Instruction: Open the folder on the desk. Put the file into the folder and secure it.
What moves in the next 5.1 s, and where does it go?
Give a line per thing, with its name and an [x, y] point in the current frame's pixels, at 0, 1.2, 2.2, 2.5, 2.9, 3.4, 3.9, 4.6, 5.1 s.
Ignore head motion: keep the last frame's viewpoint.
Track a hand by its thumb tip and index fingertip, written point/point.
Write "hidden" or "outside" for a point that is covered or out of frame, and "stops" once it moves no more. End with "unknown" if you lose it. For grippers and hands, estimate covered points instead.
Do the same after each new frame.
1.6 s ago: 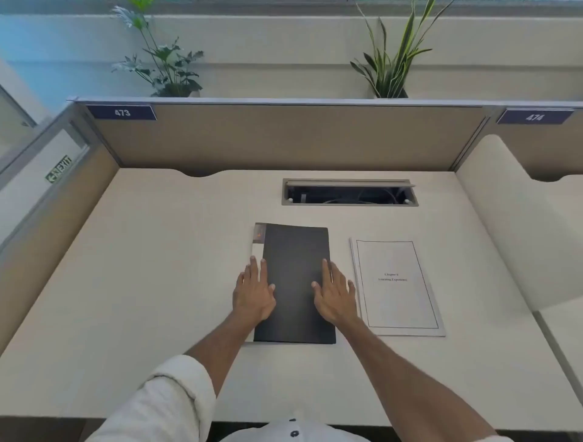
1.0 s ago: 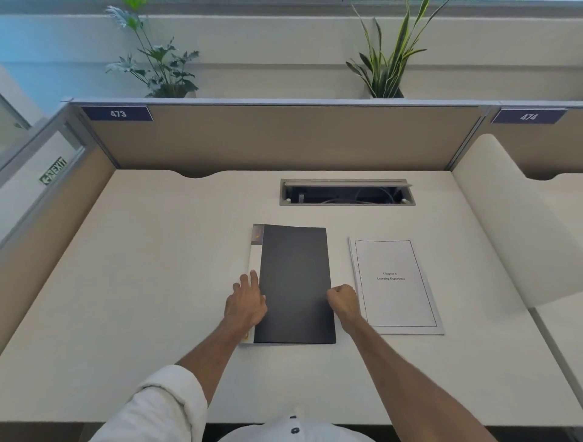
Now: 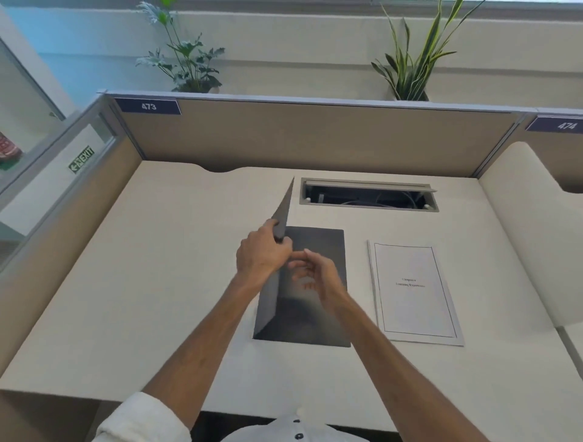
dark gray folder: [299, 284] [260, 280] stops
left hand: [289, 235]/[276, 218] [215, 281]/[197, 266] [270, 290]/[260, 258] [272, 286]/[260, 258] [268, 277]/[272, 267] [268, 253]/[277, 256] [262, 264]/[275, 245] [354, 274]/[353, 252] [377, 284]/[370, 274]
right hand: [306, 252]/[289, 259] [285, 308]/[290, 279] [301, 291]/[309, 265] [301, 291]/[310, 266] [301, 291]/[310, 266] [301, 291]/[310, 266] [301, 290]/[310, 266] [394, 275]/[398, 263] [441, 290]/[452, 287]

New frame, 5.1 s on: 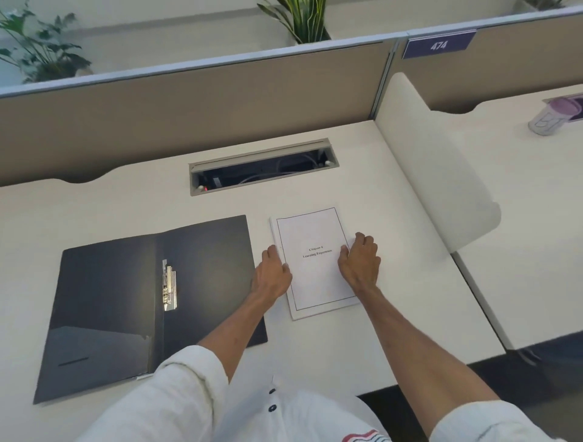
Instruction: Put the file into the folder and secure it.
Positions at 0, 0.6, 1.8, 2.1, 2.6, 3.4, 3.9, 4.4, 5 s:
white printed paper stack: [318, 260] [320, 258] [245, 262] [217, 279] [209, 287] [209, 287] [208, 287] [208, 287] [204, 287]
left hand: [282, 265]/[275, 255] [280, 270]/[279, 257] [205, 277]/[202, 274] [174, 310]/[179, 303] [160, 318]/[169, 308] [158, 319]/[167, 309] [161, 322]/[170, 322] [168, 321]/[171, 311] [190, 359]/[175, 311]
right hand: [347, 250]/[357, 244] [345, 246]/[352, 239] [274, 256]/[276, 254] [248, 273]/[248, 269] [239, 280]/[242, 281] [248, 278]/[253, 274] [250, 281]/[251, 272] [248, 283]/[251, 272] [226, 255]/[224, 243]

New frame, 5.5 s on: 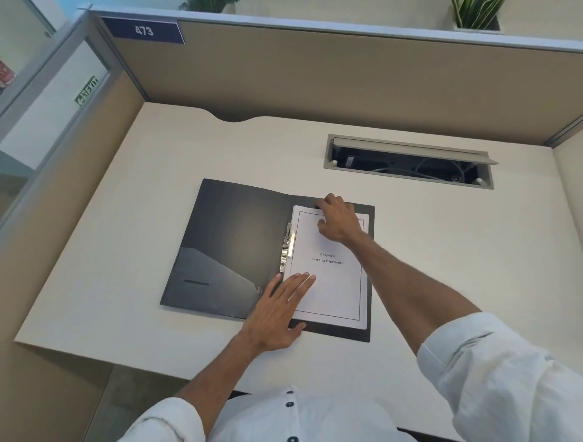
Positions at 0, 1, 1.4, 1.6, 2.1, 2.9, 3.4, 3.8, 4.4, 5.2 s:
left hand: [305, 324]/[310, 277] [307, 309]/[304, 271] [281, 288]/[276, 279] [279, 294]/[276, 286] [282, 301]/[282, 292] [285, 303]/[283, 293] [276, 292]/[270, 279] [273, 269]/[271, 250] [274, 249]/[284, 224] [279, 246]/[284, 245]
right hand: [325, 221]/[321, 207] [336, 222]/[329, 207] [384, 283]/[374, 271] [382, 299]/[371, 290] [379, 307]/[367, 300] [380, 308]/[368, 301] [381, 296]/[371, 286] [326, 282]/[326, 250] stops

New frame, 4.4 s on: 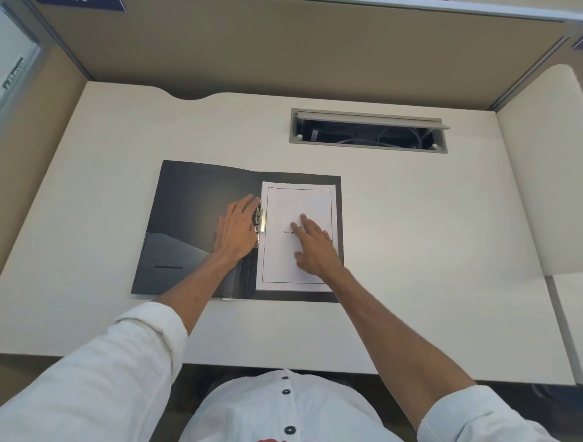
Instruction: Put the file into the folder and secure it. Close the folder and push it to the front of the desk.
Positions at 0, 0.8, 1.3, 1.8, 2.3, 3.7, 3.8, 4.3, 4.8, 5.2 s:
dark gray folder: [244, 231] [244, 231] [244, 231] [244, 231] [244, 231] [242, 237] [246, 237] [296, 238] [307, 237] [304, 238]
left hand: [246, 225]/[253, 200] [251, 221]/[255, 220] [254, 232]/[249, 217] [258, 240]/[243, 215] [239, 246]/[228, 224] [166, 221]/[182, 210] [190, 222]/[206, 209] [271, 235]/[280, 210] [284, 255]/[284, 228] [281, 259]/[282, 230]
right hand: [298, 253]/[295, 222] [297, 253]/[295, 222] [297, 253]/[295, 221] [298, 254]/[295, 221] [298, 252]/[295, 221] [214, 233]/[218, 208] [223, 220]/[226, 203] [314, 203]/[308, 209] [346, 248]/[348, 238] [335, 259]/[338, 238]

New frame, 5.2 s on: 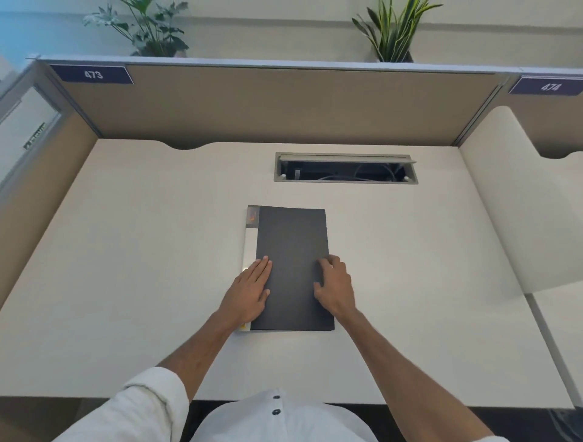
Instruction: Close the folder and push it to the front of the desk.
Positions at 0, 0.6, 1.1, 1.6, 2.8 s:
dark gray folder: [288, 267] [275, 262] [242, 240] [229, 212] [234, 180]
left hand: [266, 288]/[267, 260] [258, 288]/[255, 260] [228, 265]/[222, 239] [214, 235]/[210, 210] [217, 199]/[217, 176]
right hand: [318, 286]/[320, 265] [279, 287]/[287, 256] [247, 262]/[254, 233] [233, 232]/[240, 207] [234, 197]/[244, 176]

